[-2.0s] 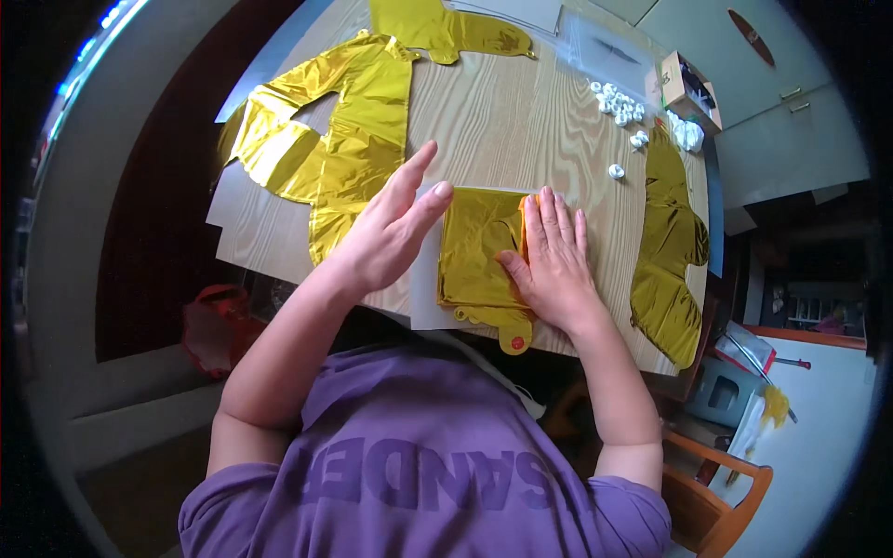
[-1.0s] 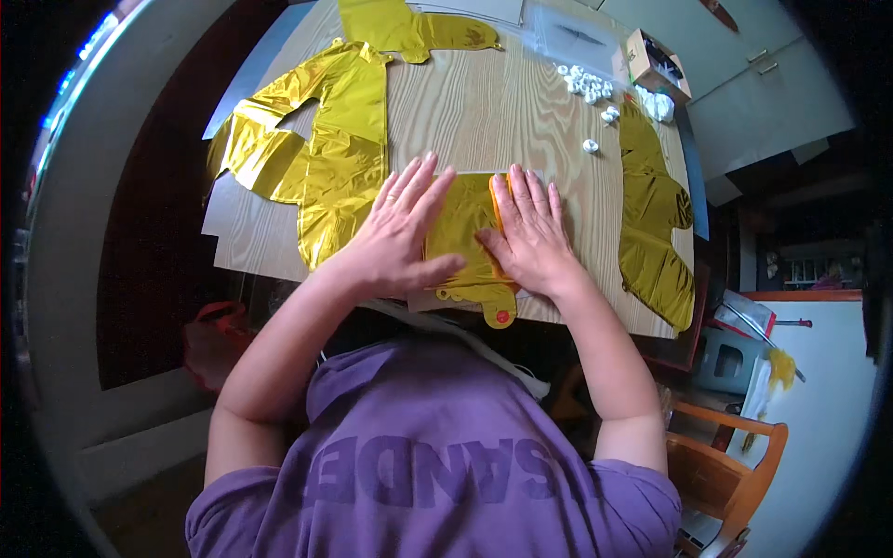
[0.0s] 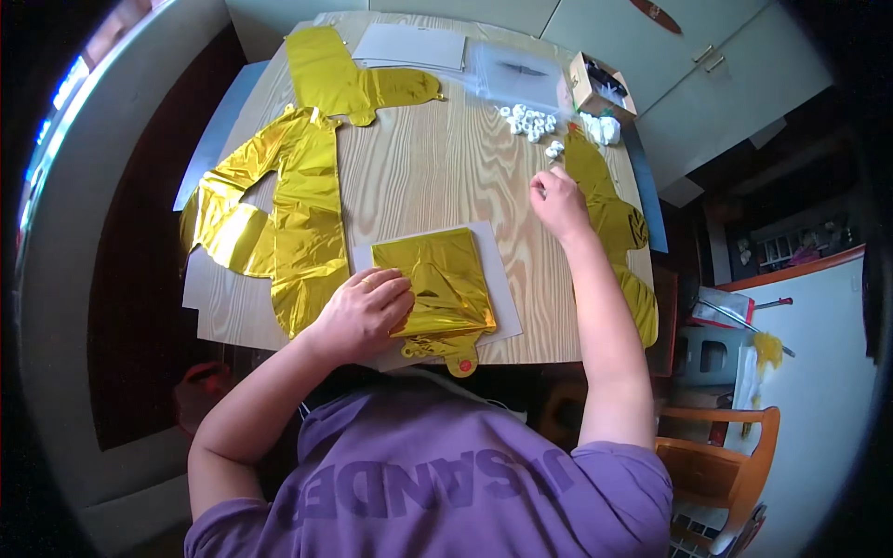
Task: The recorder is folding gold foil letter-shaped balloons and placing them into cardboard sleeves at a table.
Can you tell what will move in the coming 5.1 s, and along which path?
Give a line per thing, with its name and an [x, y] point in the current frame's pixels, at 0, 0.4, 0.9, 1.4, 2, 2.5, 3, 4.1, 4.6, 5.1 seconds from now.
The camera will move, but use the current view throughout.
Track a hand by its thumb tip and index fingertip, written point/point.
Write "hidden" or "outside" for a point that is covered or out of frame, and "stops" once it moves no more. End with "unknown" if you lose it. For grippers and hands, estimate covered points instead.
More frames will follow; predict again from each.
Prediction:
folded gold foil balloon: [434, 285] [435, 279] [445, 294] [441, 271] [445, 296] [435, 291] [445, 293] [464, 279] [466, 298] [466, 298]
white cardboard backing card: [437, 287] [437, 287] [433, 304] [438, 304] [430, 296] [429, 291] [442, 289] [462, 275] [458, 300] [458, 300]
left hand: [398, 332]/[413, 295] [386, 295]/[402, 273] [392, 290]/[410, 275] [402, 264]/[407, 252] [409, 330]/[422, 307] [444, 328]/[417, 254] [445, 331]/[424, 256] [462, 307]/[450, 238] [460, 329]/[429, 261] [450, 324]/[437, 257]
right hand: [536, 186]/[537, 183] [511, 338]/[509, 334] [478, 369]/[462, 336] [469, 277]/[473, 262] [505, 291]/[501, 261] [446, 276]/[445, 230] [459, 279]/[475, 228] [471, 285]/[502, 240] [523, 133]/[519, 140] [519, 91]/[537, 94]

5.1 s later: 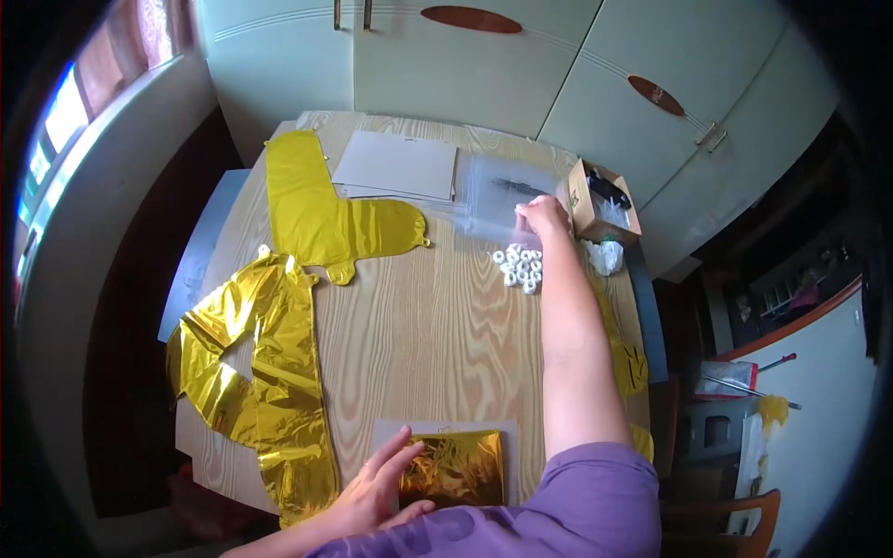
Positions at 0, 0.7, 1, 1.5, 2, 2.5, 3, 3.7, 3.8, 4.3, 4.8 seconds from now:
folded gold foil balloon: [452, 469] [452, 469] [452, 469] [436, 498] [437, 499] [475, 541] [463, 505] [467, 505] [466, 502] [456, 508] [440, 510]
white cardboard backing card: [446, 466] [446, 466] [446, 466] [432, 500] [435, 501] [474, 542] [463, 507] [463, 506] [461, 503] [452, 509] [436, 513]
clear plastic bag with warning text: [505, 199] [421, 180] [452, 381] [422, 383] [424, 398] [438, 430] [433, 430] [444, 424] [447, 423] [443, 430] [414, 453]
left hand: [433, 511]/[421, 447] [371, 404]/[356, 345] [390, 364]/[422, 318] [376, 388]/[374, 379] [392, 428]/[387, 420] [395, 454]/[403, 443] [398, 463]/[395, 459] [407, 452]/[406, 447] [411, 454]/[411, 446] [407, 456]/[400, 453] [408, 488]/[416, 480]
right hand: [515, 210]/[534, 211] [474, 169]/[480, 179] [419, 354]/[429, 351] [450, 463]/[456, 438] [477, 544]/[465, 529] [522, 556]/[523, 539] [492, 531]/[489, 528] [487, 537]/[477, 540] [483, 536]/[474, 535] [474, 541]/[467, 538] [462, 542]/[460, 531]

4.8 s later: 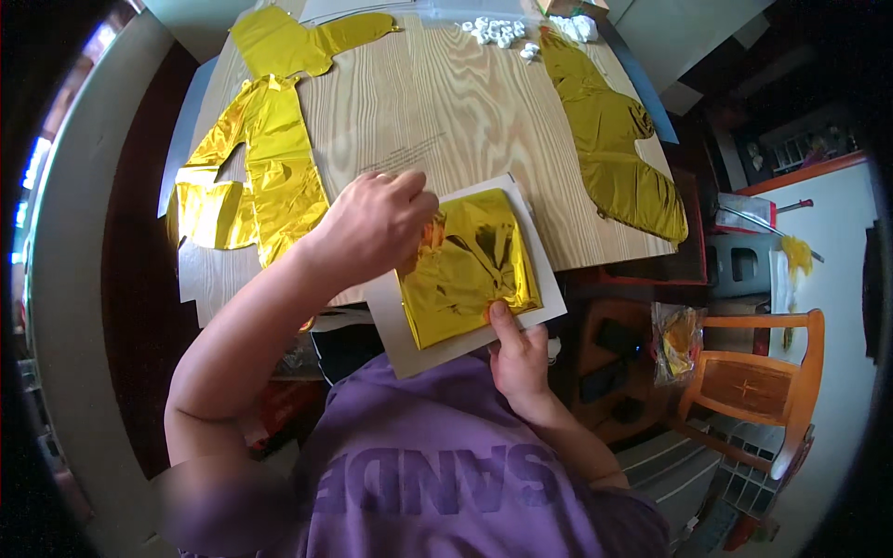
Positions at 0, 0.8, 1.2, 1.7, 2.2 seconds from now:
folded gold foil balloon: [465, 268] [463, 258] [454, 287] [434, 349] [465, 362]
white cardboard backing card: [462, 275] [456, 267] [449, 301] [437, 349] [467, 356]
clear plastic bag with warning text: [416, 176] [438, 157] [425, 211] [431, 268] [467, 349]
left hand: [419, 227]/[424, 211] [313, 152]/[318, 143] [375, 284]/[399, 273] [372, 313]/[398, 272] [389, 384]/[409, 372]
right hand: [498, 303]/[493, 294] [500, 301]/[492, 297] [491, 332]/[486, 322] [580, 349]/[531, 317] [546, 322]/[524, 326]

